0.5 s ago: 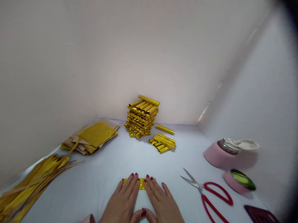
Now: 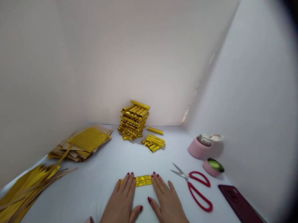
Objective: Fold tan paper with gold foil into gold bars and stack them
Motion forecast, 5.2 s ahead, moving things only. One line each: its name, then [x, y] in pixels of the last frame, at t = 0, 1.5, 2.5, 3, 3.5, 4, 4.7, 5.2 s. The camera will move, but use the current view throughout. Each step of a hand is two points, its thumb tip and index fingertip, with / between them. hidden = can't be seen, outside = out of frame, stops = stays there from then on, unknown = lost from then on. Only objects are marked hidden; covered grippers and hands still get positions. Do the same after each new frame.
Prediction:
folded gold foil paper bar: [138, 181] [129, 184] [136, 182] [134, 182] [138, 184] [139, 181] stops
left hand: [140, 205]/[137, 181] [128, 203]/[130, 181] [148, 150]/[148, 145] [144, 156]/[145, 153] [143, 199]/[142, 174] [143, 199]/[140, 175] stops
right hand: [151, 198]/[150, 178] [137, 173]/[135, 161] [136, 173]/[133, 160] [136, 173]/[133, 160] [138, 172]/[135, 161] [161, 157]/[158, 155] [163, 151]/[164, 146] [159, 142]/[165, 138]

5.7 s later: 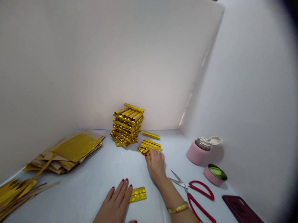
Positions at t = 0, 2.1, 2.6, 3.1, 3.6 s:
left hand: [134, 219]/[133, 189] [134, 219]/[132, 188] [134, 220]/[132, 189] [130, 221]/[130, 189] [115, 218]/[121, 192]
right hand: [147, 153]/[146, 149] [162, 147]/[162, 144] [132, 174]/[132, 160] [133, 182]/[130, 168] [138, 183]/[132, 170]

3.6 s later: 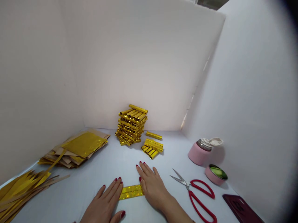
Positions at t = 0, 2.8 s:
left hand: [121, 210]/[126, 186] [127, 201]/[133, 192]
right hand: [142, 178]/[136, 167] [139, 191]/[131, 183]

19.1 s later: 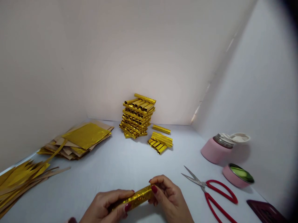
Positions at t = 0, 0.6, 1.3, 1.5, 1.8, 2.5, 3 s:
folded gold foil paper bar: [134, 200] [138, 184] [138, 183] [137, 184] [134, 188] stops
right hand: [153, 184]/[149, 185] [155, 173]/[153, 180] [150, 180]/[150, 181] [150, 183]/[148, 184] [147, 186]/[146, 186] [146, 187]/[143, 186] [150, 189]/[146, 179]

